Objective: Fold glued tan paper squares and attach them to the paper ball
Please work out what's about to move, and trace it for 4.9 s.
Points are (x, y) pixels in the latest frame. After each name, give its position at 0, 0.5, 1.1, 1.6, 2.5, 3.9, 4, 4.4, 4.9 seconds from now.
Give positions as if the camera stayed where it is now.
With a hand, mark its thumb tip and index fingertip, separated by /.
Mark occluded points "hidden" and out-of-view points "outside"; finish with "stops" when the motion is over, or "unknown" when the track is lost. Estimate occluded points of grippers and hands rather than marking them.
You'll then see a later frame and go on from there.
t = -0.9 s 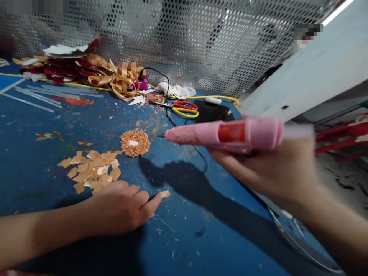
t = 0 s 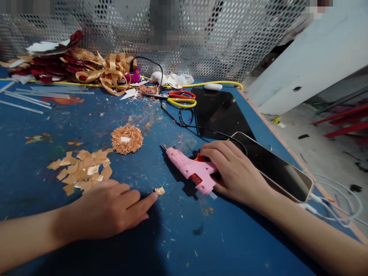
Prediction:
pink hot glue gun: (194, 170) (194, 170) (194, 170) (194, 170) (194, 170) (194, 170) (194, 170) (198, 164) (191, 163)
small tan paper square: (160, 191) (161, 188) (158, 188) (157, 186) (160, 190) (162, 189) (162, 189) (169, 190) (179, 192)
left hand: (145, 211)/(156, 196) (149, 210)/(159, 191) (147, 207)/(155, 185) (143, 198)/(149, 179) (145, 206)/(160, 188) (148, 196)/(161, 187) (151, 191)/(160, 185) (157, 189)/(161, 188) (171, 185)/(172, 192)
right hand: (204, 168)/(198, 159) (203, 167)/(199, 161) (204, 168)/(198, 161) (204, 167)/(199, 162) (204, 168)/(200, 162) (202, 168)/(200, 162) (201, 169)/(200, 162) (215, 167)/(207, 150) (181, 190)/(181, 184)

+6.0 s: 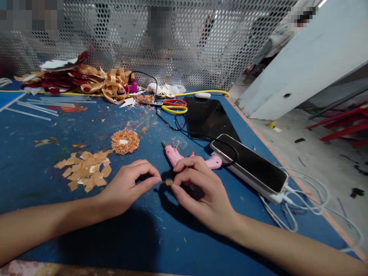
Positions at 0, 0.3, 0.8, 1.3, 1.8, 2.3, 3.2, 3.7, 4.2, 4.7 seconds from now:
small tan paper square: (169, 182) (172, 181) (174, 181) (174, 182) (172, 185) (171, 186) (170, 187) (170, 187) (171, 187) (169, 196)
left hand: (160, 178)/(159, 185) (158, 176)/(157, 184) (150, 163)/(148, 171) (151, 161)/(151, 168) (150, 164)/(153, 159) (152, 164)/(149, 161) (153, 166)/(145, 161) (146, 162)/(143, 157) (148, 168)/(149, 169) (165, 203)/(168, 197)
right hand: (175, 183)/(175, 189) (178, 181)/(179, 188) (179, 181)/(180, 187) (179, 182)/(180, 188) (177, 184)/(179, 190) (176, 184)/(177, 191) (176, 185)/(176, 192) (175, 186)/(175, 191) (176, 186)/(176, 192) (175, 193)/(172, 198)

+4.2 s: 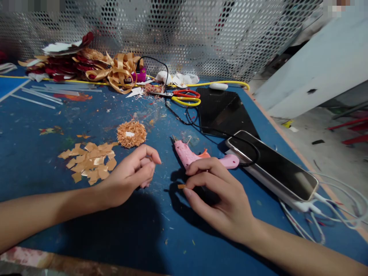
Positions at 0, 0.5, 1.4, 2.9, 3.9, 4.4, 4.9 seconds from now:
small tan paper square: (181, 186) (180, 196) (177, 199) (175, 201) (173, 204) (171, 197) (170, 191)
left hand: (156, 164)/(158, 165) (174, 203)/(179, 198) (169, 197)/(170, 201) (167, 195)/(170, 201) (167, 197)/(168, 203) (167, 198)/(166, 204) (166, 188)/(166, 193)
right hand: (187, 186)/(188, 192) (187, 194)/(184, 200) (180, 198)/(180, 202) (182, 198)/(180, 204) (179, 201)/(176, 207) (178, 203)/(174, 208) (191, 193)/(189, 190)

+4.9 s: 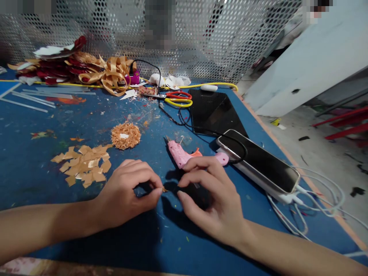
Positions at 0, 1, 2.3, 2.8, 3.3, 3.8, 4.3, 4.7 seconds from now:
small tan paper square: (163, 189) (177, 177) (147, 154) stops
left hand: (160, 187)/(160, 192) (157, 189)/(160, 198) (158, 187)/(150, 192) (159, 200)/(151, 202) (160, 205)/(152, 204) (166, 234)/(146, 225) (156, 187)/(152, 199) (154, 173)/(157, 183)
right hand: (183, 191)/(181, 188) (180, 177)/(178, 183) (165, 163)/(158, 161) (155, 210)/(160, 209) (155, 215)/(163, 217) (158, 246)/(165, 242) (161, 234)/(159, 235) (156, 245)/(144, 230)

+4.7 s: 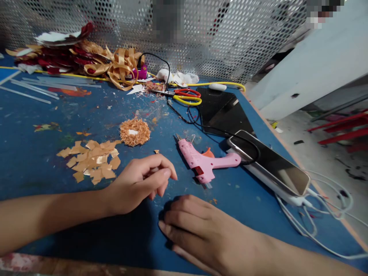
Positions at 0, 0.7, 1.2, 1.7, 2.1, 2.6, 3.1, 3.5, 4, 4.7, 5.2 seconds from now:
left hand: (170, 172)/(174, 182) (176, 178)/(180, 187) (178, 184)/(182, 193) (202, 231)/(203, 233) (199, 229)/(193, 221) (181, 187)/(179, 190) (187, 210)/(196, 216) (171, 189)/(177, 196) (140, 173)/(140, 175) (139, 159)/(140, 160) (147, 192)/(140, 186)
right hand: (173, 246)/(159, 229) (171, 242)/(167, 237) (172, 233)/(173, 232) (197, 211)/(194, 215) (196, 210)/(205, 225) (178, 225)/(175, 224) (200, 214)/(191, 214) (175, 202)/(177, 202) (148, 190)/(149, 191) (133, 159)/(143, 160) (146, 185)/(165, 187)

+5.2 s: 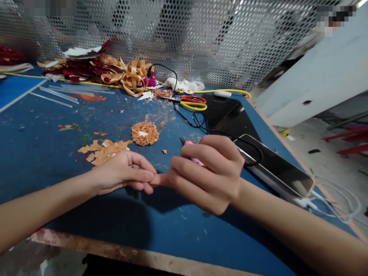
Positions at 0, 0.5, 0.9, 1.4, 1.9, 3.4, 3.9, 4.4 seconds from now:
left hand: (160, 180)/(153, 177) (148, 196)/(138, 194) (135, 134)/(131, 137) (141, 144)/(139, 146) (141, 147)/(140, 149) (143, 152)/(142, 154) (145, 151)/(144, 153) (140, 146)/(138, 146)
right hand: (160, 174)/(175, 177) (143, 193)/(162, 185) (150, 173)/(145, 171) (158, 177)/(152, 174) (150, 172)/(147, 170) (147, 168)/(147, 168) (146, 167)/(148, 166) (145, 169)/(148, 169)

